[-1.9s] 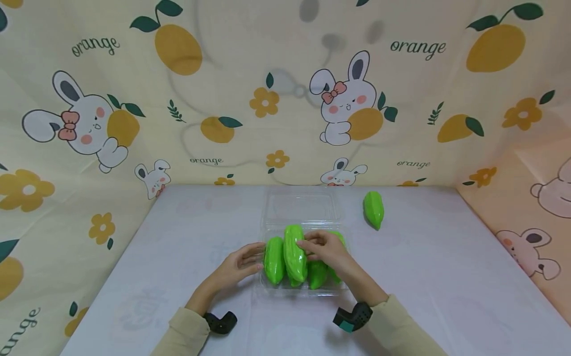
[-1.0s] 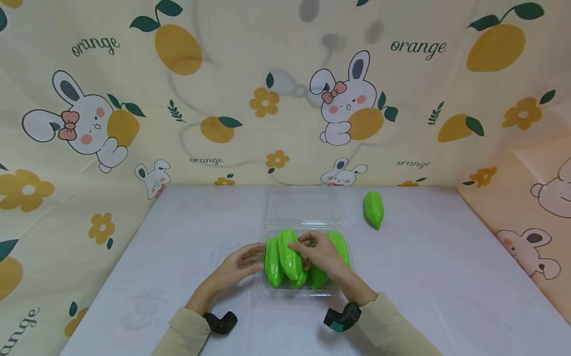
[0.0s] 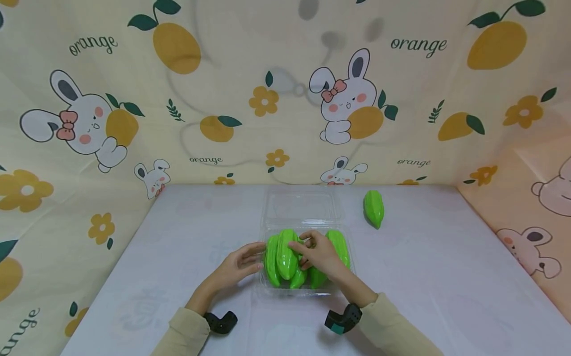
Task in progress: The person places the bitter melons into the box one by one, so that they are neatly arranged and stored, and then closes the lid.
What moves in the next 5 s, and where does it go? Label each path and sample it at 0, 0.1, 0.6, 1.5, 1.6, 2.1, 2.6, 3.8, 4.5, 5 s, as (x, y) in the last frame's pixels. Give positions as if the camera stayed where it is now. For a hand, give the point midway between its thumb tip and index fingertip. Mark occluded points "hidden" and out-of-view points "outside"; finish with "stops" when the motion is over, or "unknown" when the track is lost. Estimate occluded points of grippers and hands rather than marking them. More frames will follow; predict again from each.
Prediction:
right hand: (299, 241) (300, 241) (308, 238) (331, 233) (333, 233) (347, 227) (361, 224) (384, 220) (384, 214) (383, 213)

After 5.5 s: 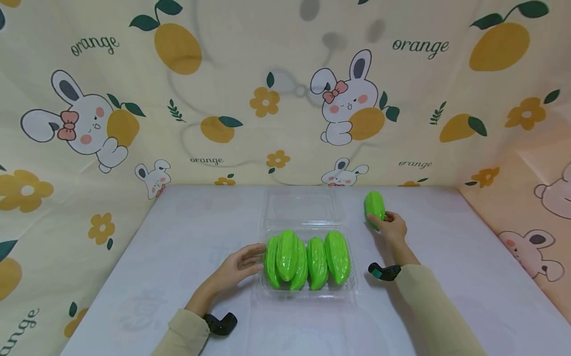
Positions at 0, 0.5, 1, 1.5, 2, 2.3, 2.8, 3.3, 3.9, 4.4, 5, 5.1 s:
green bitter melon: (375, 210) (374, 210) (375, 210) (380, 210) (379, 211) (377, 211) (371, 213) (366, 215) (362, 217) (358, 219) (353, 222) (352, 223)
right hand: (383, 215) (384, 215) (386, 215) (389, 214) (389, 215) (387, 216) (382, 220) (378, 221) (374, 224) (370, 227) (366, 231) (365, 232)

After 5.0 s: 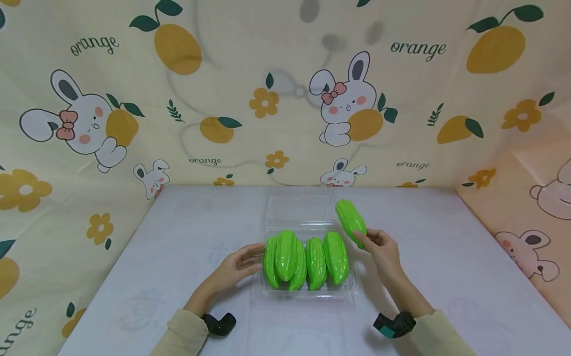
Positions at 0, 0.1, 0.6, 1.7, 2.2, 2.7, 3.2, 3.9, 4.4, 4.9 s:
green bitter melon: (352, 222) (351, 223) (347, 230) (332, 234) (324, 240) (317, 244) (314, 250) (310, 253) stops
right hand: (364, 231) (363, 233) (360, 239) (345, 246) (338, 252) (330, 254) (326, 258) (323, 262) (334, 254) (348, 238)

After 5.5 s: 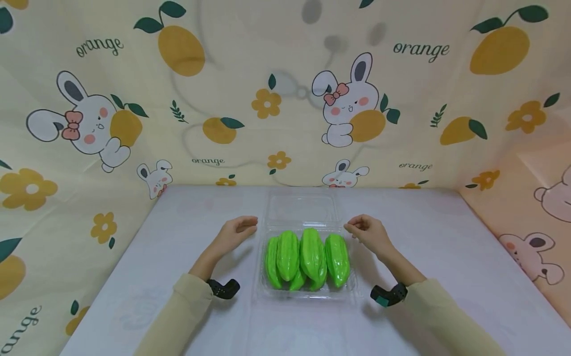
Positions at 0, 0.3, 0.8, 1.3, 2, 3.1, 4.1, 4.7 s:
left hand: (262, 223) (263, 214) (265, 211) (272, 216) stops
right hand: (353, 225) (353, 220) (353, 216) (349, 218) (349, 217) (350, 215) stops

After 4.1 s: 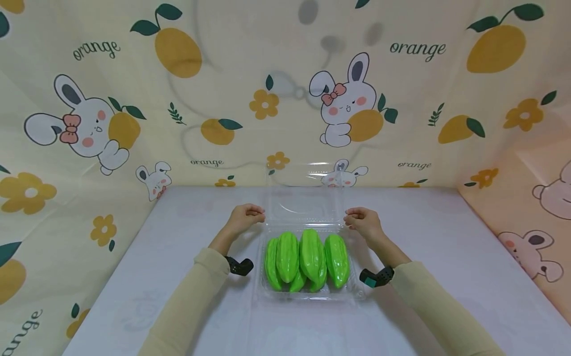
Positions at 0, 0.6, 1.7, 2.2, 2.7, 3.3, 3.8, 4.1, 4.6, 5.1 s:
green bitter melon: (287, 257) (287, 257) (287, 257) (287, 257) (287, 254) (289, 250) (289, 249) (289, 249) (288, 248) (289, 244)
green bitter melon: (311, 255) (311, 255) (311, 255) (311, 255) (311, 252) (313, 247) (313, 247) (312, 247) (312, 247) (313, 243)
left hand: (269, 214) (269, 216) (269, 215) (267, 199) (268, 200) (268, 203) (268, 207) (267, 210) (268, 215) (268, 220)
right hand: (351, 215) (352, 213) (355, 198) (356, 201) (357, 201) (358, 202) (358, 208) (359, 212) (360, 217) (361, 222)

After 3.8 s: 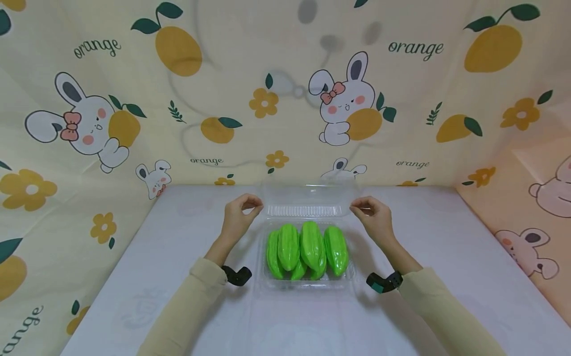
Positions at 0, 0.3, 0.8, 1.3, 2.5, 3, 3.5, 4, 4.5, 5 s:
green bitter melon: (288, 247) (288, 247) (288, 245) (289, 242) (288, 240) (288, 239) (290, 236) stops
green bitter melon: (312, 245) (311, 245) (311, 245) (312, 241) (311, 238) (311, 238) (312, 234) (313, 230) stops
left hand: (267, 205) (267, 208) (267, 213) (267, 218) (263, 222) (263, 229) (266, 233) (268, 237) (269, 242) (270, 246)
right hand: (357, 206) (358, 210) (359, 215) (360, 220) (365, 221) (367, 227) (366, 230) (364, 235) (365, 242) (361, 249)

